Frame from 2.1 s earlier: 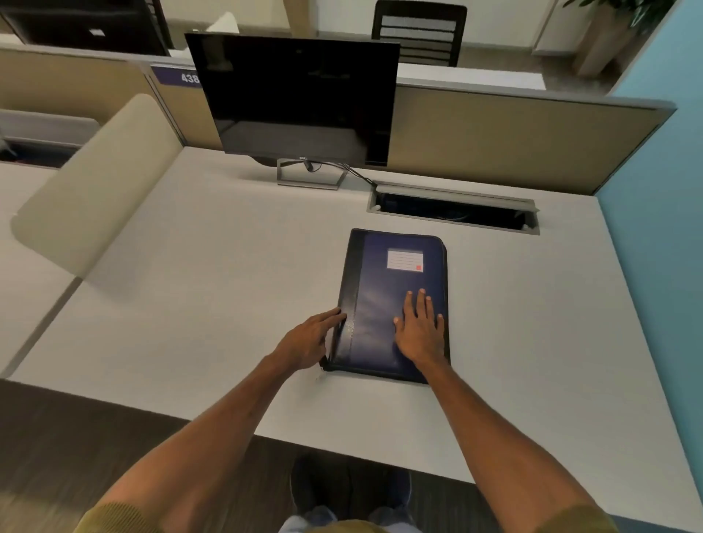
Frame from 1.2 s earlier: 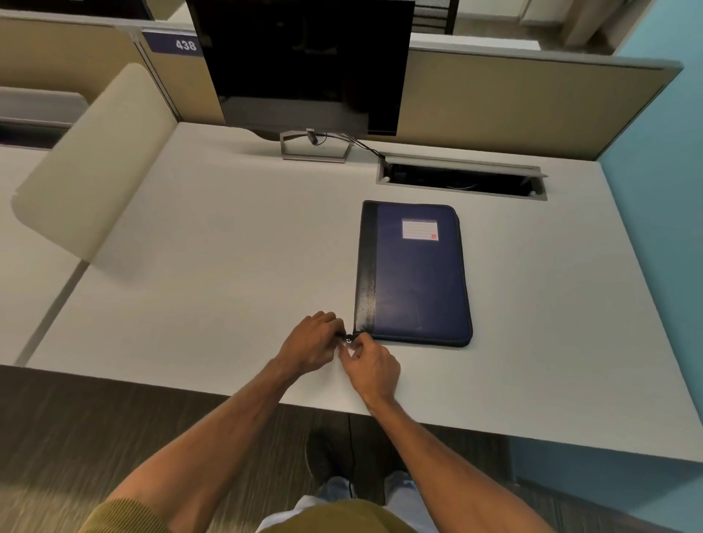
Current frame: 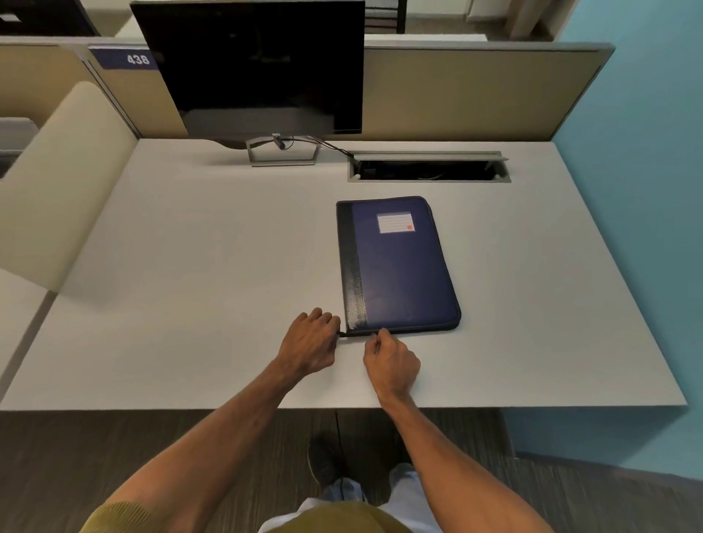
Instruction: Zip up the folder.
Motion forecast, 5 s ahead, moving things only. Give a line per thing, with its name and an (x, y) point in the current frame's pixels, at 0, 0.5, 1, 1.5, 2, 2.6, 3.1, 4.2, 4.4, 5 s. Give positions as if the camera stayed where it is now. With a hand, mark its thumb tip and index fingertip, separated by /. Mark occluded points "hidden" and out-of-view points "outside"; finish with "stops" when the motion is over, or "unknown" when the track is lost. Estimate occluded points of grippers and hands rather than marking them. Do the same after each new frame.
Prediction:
navy blue zip folder: (394, 264) (396, 265) (396, 263) (397, 262) (398, 261) (395, 260) (384, 262) (369, 263) stops
left hand: (334, 333)/(332, 326) (330, 332)/(327, 327) (378, 334)/(382, 295) (377, 329)/(384, 294) (374, 329)/(383, 294) (368, 328)/(377, 292) (348, 324)/(362, 292) (352, 326)/(354, 342) (355, 326)/(353, 338) (354, 326)/(348, 334)
right hand: (376, 335)/(379, 341) (418, 333)/(419, 342) (407, 334)/(407, 339) (422, 334)/(422, 342) (448, 334)/(447, 343) (433, 333)/(434, 340) (448, 320)/(446, 324) (395, 329)/(394, 326) (401, 318)/(401, 316) (407, 314)/(405, 315)

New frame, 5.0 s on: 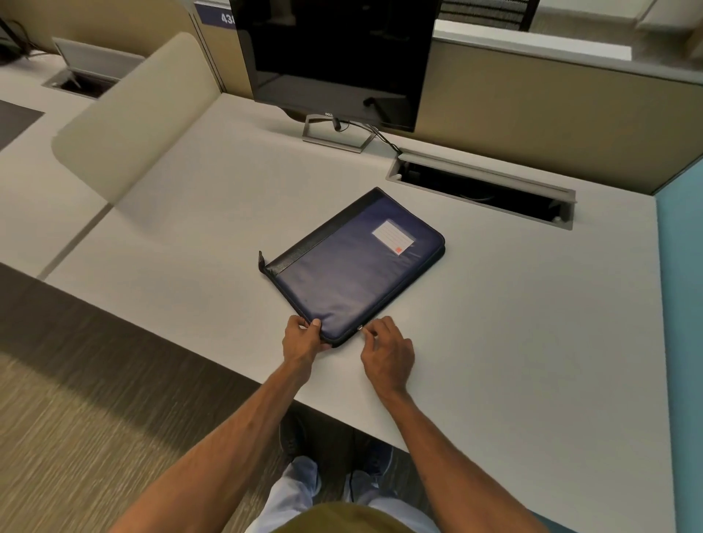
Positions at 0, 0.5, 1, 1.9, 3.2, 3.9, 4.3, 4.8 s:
left hand: (318, 322)/(312, 327) (301, 324)/(295, 327) (294, 304)/(275, 298) (402, 283)/(412, 257) (422, 247)/(425, 241) (378, 216)/(366, 201) (382, 219)/(373, 208) (382, 223)/(373, 211)
right hand: (371, 330)/(371, 331) (424, 291)/(426, 294) (438, 283)/(442, 287) (455, 262)/(455, 266) (446, 257)/(447, 258) (430, 230)/(430, 233) (416, 214)/(417, 217) (401, 195)/(400, 199)

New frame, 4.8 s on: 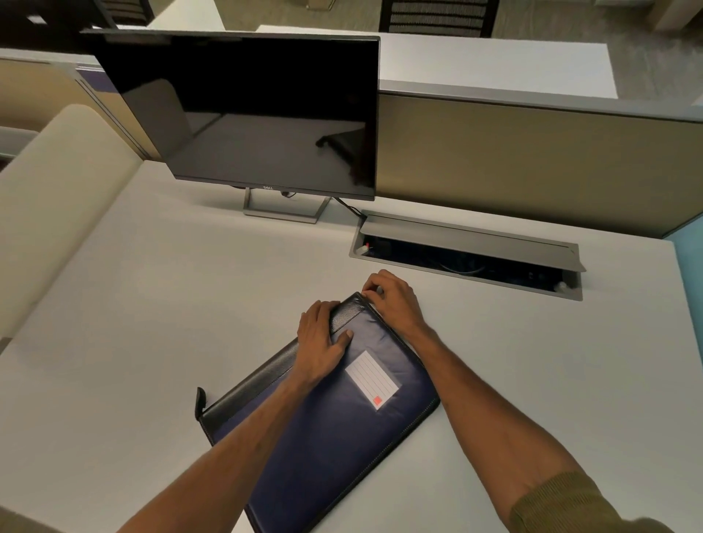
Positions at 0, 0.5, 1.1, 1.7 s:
navy blue zip folder: (321, 412) (316, 422) (336, 427) (351, 420)
left hand: (349, 333)/(338, 310) (335, 346)/(319, 311) (294, 397)/(287, 376) (315, 419)/(301, 370)
right hand: (368, 290)/(369, 294) (382, 355)/(377, 342) (385, 427)/(416, 417) (375, 425)/(421, 393)

